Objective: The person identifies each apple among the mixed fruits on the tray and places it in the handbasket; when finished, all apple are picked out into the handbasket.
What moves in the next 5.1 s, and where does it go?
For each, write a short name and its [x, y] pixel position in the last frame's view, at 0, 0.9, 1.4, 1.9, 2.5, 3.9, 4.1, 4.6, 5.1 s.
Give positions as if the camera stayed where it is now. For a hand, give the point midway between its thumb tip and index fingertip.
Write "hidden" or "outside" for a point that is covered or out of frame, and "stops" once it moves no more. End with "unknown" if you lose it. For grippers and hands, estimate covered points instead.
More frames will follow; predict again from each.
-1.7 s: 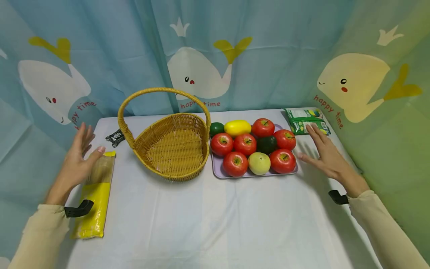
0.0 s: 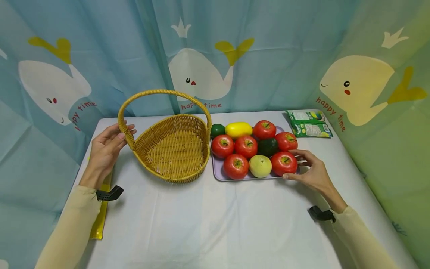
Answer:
red apple: [284, 164] [284, 164] [287, 164] [291, 160] [290, 154] [259, 136] [253, 135] [237, 137] [218, 143]
right hand: [295, 163] [294, 164] [298, 163] [300, 158] [298, 152] [265, 134] [258, 132] [242, 135] [223, 140]

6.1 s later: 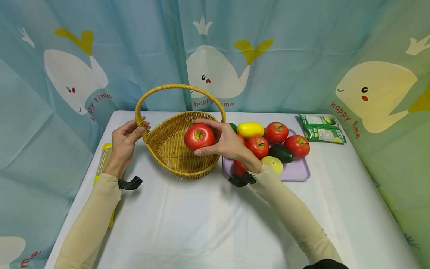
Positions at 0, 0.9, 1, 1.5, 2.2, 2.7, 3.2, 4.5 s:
red apple: [200, 138] [187, 128] [186, 128] [183, 126] [179, 126] [182, 126] [180, 130] [180, 133]
right hand: [202, 136] [191, 127] [190, 127] [187, 125] [184, 124] [185, 124] [185, 129] [185, 129]

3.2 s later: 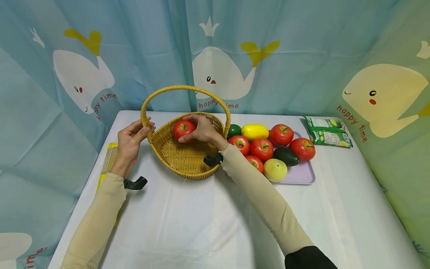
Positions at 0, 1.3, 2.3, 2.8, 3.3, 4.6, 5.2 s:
right hand: [189, 130] [190, 130] [223, 149] [266, 149] [307, 146] [318, 148] [315, 148]

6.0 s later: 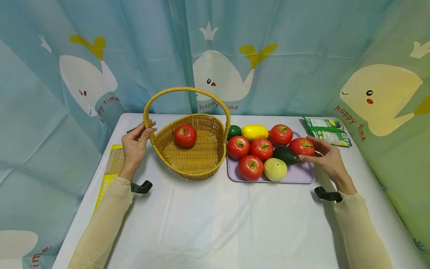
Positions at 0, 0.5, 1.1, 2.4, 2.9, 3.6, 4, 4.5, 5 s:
red apple: [302, 149] [308, 146] [314, 140] [280, 139] [258, 141] [226, 144] [215, 141] [207, 137] [201, 133]
right hand: [313, 145] [319, 142] [324, 136] [288, 135] [266, 138] [234, 143] [220, 140] [210, 134] [204, 130]

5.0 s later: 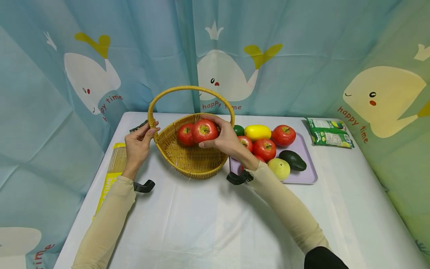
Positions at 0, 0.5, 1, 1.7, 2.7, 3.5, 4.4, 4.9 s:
red apple: [205, 132] [204, 130] [203, 129] [211, 156] [208, 148] [206, 139] [206, 130] [210, 130]
right hand: [208, 129] [208, 128] [209, 129] [206, 136] [208, 141] [209, 124] [212, 126] [216, 140]

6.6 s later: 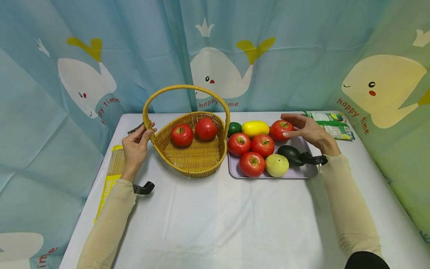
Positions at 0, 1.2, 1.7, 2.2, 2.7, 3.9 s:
red apple: [282, 131] [282, 131] [284, 131] [290, 127] [293, 124] [271, 124]
right hand: [291, 125] [291, 129] [292, 128] [297, 124] [299, 119] [279, 119]

